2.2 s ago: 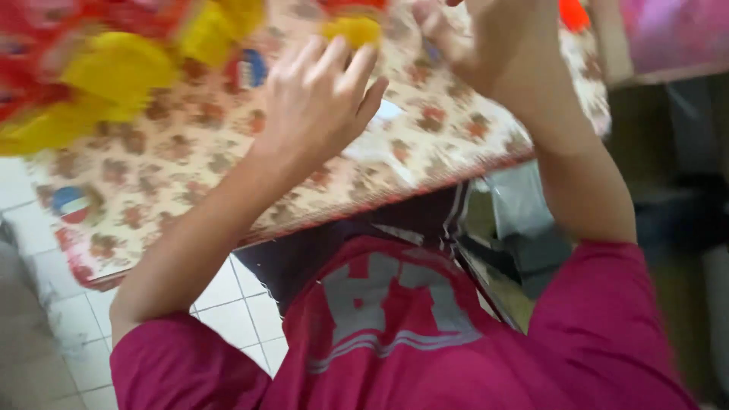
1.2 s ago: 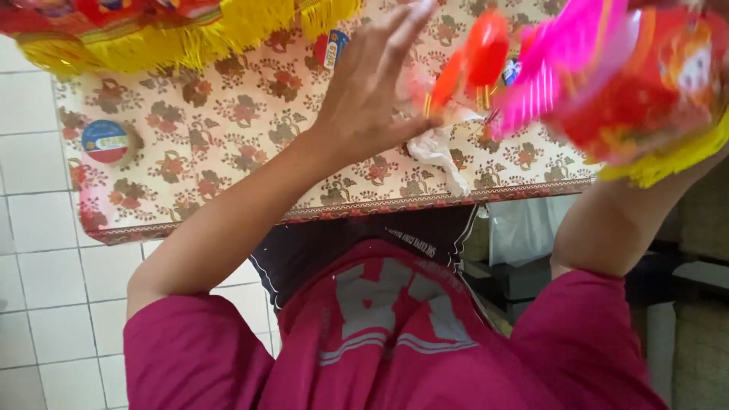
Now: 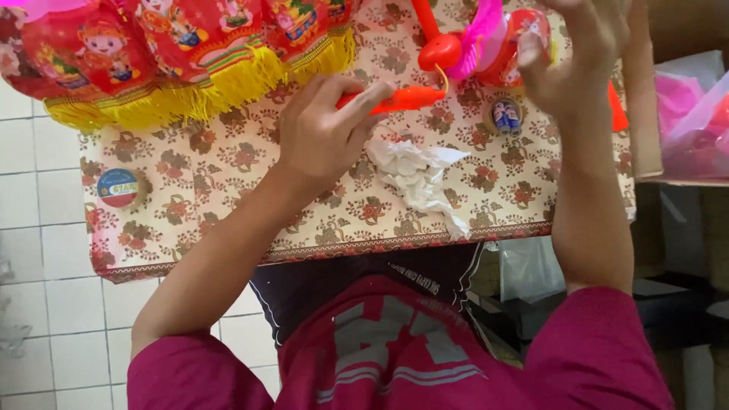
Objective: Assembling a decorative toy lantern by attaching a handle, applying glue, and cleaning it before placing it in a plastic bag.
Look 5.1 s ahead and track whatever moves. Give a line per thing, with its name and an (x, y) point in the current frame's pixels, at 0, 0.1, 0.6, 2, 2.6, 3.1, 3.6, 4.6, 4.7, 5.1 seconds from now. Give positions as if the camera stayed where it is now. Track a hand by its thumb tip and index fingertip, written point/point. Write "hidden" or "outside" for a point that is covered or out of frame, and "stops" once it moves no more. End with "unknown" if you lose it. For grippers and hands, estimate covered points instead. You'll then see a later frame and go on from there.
orange-red handle tube: (378, 101) (380, 105) (397, 118) (384, 131) (379, 134) (358, 103) (372, 128) (406, 160) (402, 159) (415, 160)
orange-red handle cap: (427, 96) (431, 102) (431, 117) (415, 123) (422, 105) stops
blue and white battery: (501, 115) (501, 115) (501, 115) (501, 115) (501, 115) (501, 115) (501, 115) (464, 160) (445, 165) hidden
left hand: (375, 101)/(386, 86) (379, 100)/(391, 85) (393, 122)/(382, 106) (405, 163)/(385, 116) (384, 124)/(386, 150) (378, 120)/(380, 84) (383, 130)/(394, 101) (428, 171)/(420, 149) (426, 170)/(418, 149) (421, 165)/(424, 151)
right hand: (511, 36)/(499, 12) (496, 53)/(485, 39) (414, 135)/(423, 102) (402, 130)/(399, 113) (415, 96)/(421, 107) (412, 98)/(412, 94) (542, 53)/(529, 58) (471, 173)/(489, 164) (445, 179)/(471, 178) (423, 174)/(430, 171)

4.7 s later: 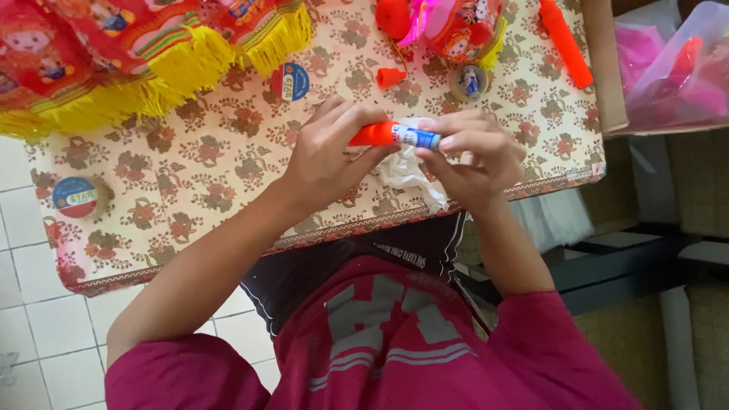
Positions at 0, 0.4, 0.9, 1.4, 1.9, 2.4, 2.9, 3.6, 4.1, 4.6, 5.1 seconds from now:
orange-red handle tube: (371, 134) (384, 134) (374, 134) (380, 132) (370, 123) (309, 84) (268, 112) (334, 101) (331, 86) (338, 106) (327, 105)
orange-red handle cap: (391, 77) (391, 77) (391, 77) (391, 77) (391, 77) (391, 77) (391, 77) (374, 82) (370, 77) (357, 95) (356, 97)
blue and white battery: (470, 81) (470, 81) (466, 87) (444, 121) (404, 131) (319, 64) (334, 78) (349, 92) (352, 76) hidden hidden
left hand: (397, 143)/(387, 122) (391, 138)/(392, 123) (379, 132)/(387, 128) (397, 144)/(396, 118) (387, 136)/(386, 106) (316, 84)/(308, 25) (296, 93)/(302, 97) (361, 104)/(346, 83) (352, 95)/(329, 70) (339, 89)/(342, 118) (354, 123)/(348, 93)
right hand: (418, 151)/(443, 147) (393, 146)/(399, 143) (452, 103)/(468, 75) (453, 130)/(474, 109) (412, 147)/(427, 143) (387, 44)/(356, 30) (330, 140)/(333, 132) (370, 81)/(379, 72) (358, 84)/(363, 63) (356, 107)/(358, 97) (361, 103)/(355, 93)

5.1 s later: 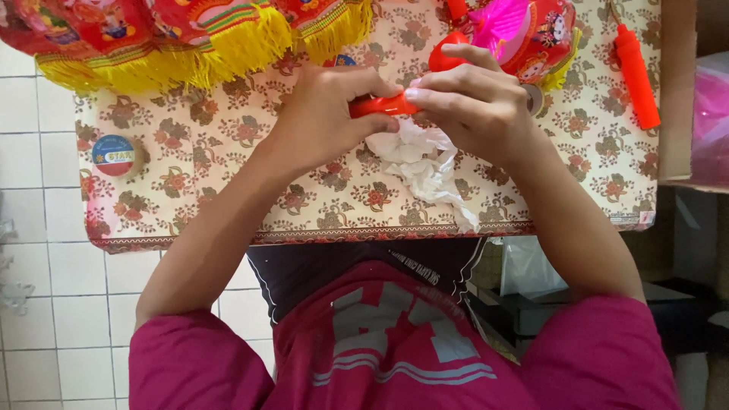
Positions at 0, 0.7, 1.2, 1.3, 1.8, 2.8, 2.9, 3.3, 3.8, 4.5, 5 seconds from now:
orange-red handle tube: (376, 106) (405, 82) (392, 83) (404, 85) (399, 83) (409, 94) (411, 87) (406, 88) (412, 93) (404, 90) (385, 77)
orange-red handle cap: (408, 102) (440, 80) (440, 81) (436, 84) (442, 81) (456, 81) (456, 79) (455, 79) (453, 83) (442, 87) (425, 56)
left hand: (400, 128)/(399, 97) (397, 84)/(389, 76) (410, 103)/(390, 37) (390, 82)/(389, 60) (406, 92)/(390, 70) (414, 105)/(400, 81) (415, 110)/(404, 82) (406, 92)/(399, 75) (402, 99)/(409, 78) (412, 101)/(400, 78) (387, 91)/(384, 64)
right hand: (413, 110)/(410, 99) (434, 92)/(435, 72) (442, 97)/(448, 71) (436, 96)/(440, 77) (442, 98)/(445, 69) (462, 92)/(457, 62) (466, 90)/(457, 60) (457, 94)/(455, 62) (453, 97)/(450, 66) (439, 97)/(440, 78) unknown

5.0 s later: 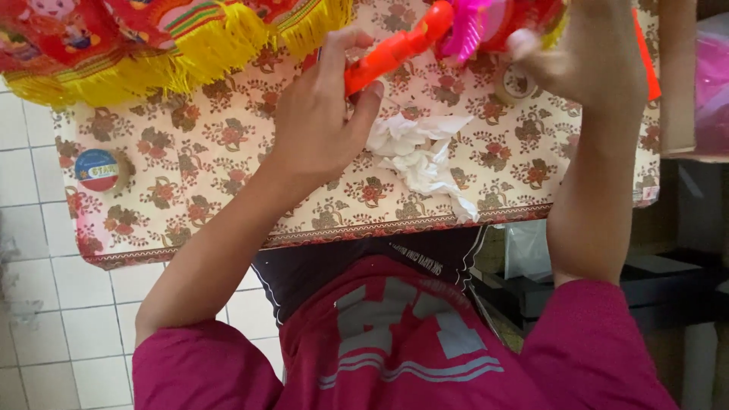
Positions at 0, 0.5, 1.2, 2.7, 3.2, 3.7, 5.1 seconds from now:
small red lantern with pink top: hidden hidden (484, 33) outside (506, 4) (495, 8) (495, 8)
orange-red handle tube: (367, 68) (374, 49) (354, 58) (364, 67) (369, 72) (386, 92) (388, 89)
orange-red handle cap: (407, 43) (390, 9) (365, 1) (397, 44) (389, 61) (415, 86) (414, 85)
left hand: (370, 82)/(364, 54) (386, 72)/(383, 41) (343, 51)/(378, 50) (372, 71)/(364, 30) (370, 72)/(361, 59) (393, 106)/(384, 78) (405, 93)/(382, 78)

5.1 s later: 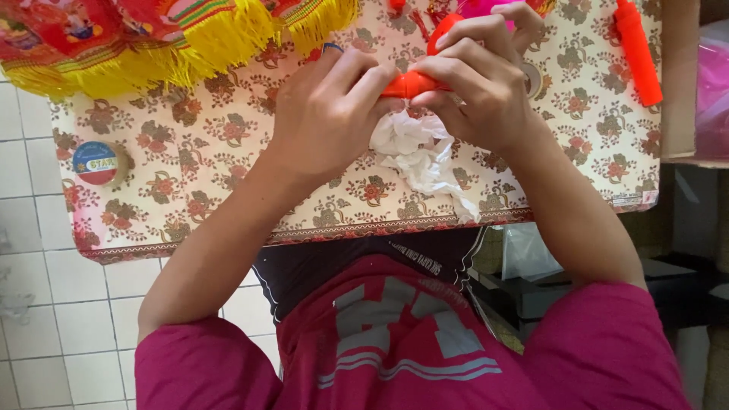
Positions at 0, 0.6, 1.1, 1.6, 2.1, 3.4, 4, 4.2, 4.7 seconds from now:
orange-red handle tube: (393, 87) (391, 88) (386, 101) (379, 96) (384, 96) (384, 99) (382, 92) (380, 91) (335, 84)
blue and white battery: hidden hidden hidden hidden (403, 83) hidden (532, 79) stops
left hand: (410, 91)/(388, 76) (409, 99)/(393, 77) (417, 123)/(393, 86) (400, 101)/(393, 83) (381, 85)/(394, 76) (409, 103)/(414, 76) (403, 98)/(395, 76) (421, 102)/(406, 79) (402, 79)/(402, 90)
right hand: (410, 105)/(417, 67) (409, 107)/(412, 69) (412, 109)/(423, 78) (402, 109)/(406, 72) (405, 85)/(414, 65) unknown

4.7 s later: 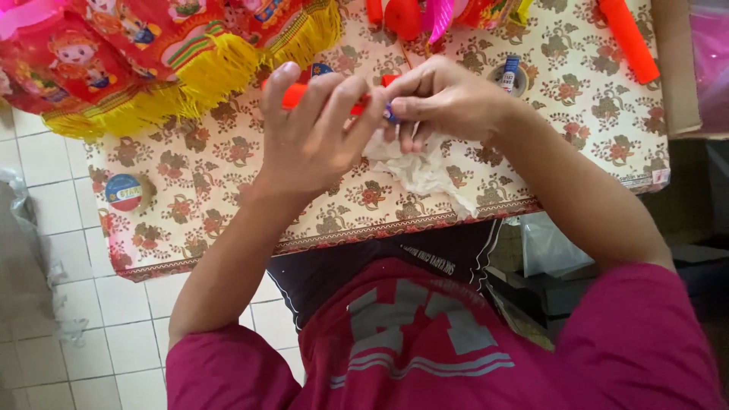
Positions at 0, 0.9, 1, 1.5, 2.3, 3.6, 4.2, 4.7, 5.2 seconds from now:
orange-red handle tube: (313, 98) (353, 89) (347, 88) (354, 100) (362, 94) (353, 112) (370, 103) (357, 108) (360, 90)
orange-red handle cap: (390, 81) (390, 81) (390, 81) (388, 89) (389, 89) (386, 102) (388, 99) (388, 100) (405, 83)
blue and white battery: (391, 112) (521, 79) (518, 72) (518, 72) (518, 72) (518, 72) (518, 72) (518, 72) hidden
left hand: (375, 86)/(376, 97) (363, 102)/(351, 77) (357, 102)/(349, 73) (362, 102)/(359, 97) (378, 97)/(366, 71) (371, 103)/(371, 106) (371, 101)/(374, 85) (382, 111)/(372, 97) (364, 89)/(354, 77)
right hand: (393, 109)/(374, 120) (496, 57)/(516, 43) (496, 52)/(512, 46) (382, 94)/(384, 78) (377, 104)/(389, 80) (377, 114)/(387, 98) (380, 104)/(388, 85) (379, 117)/(385, 88) (387, 108)/(399, 69)

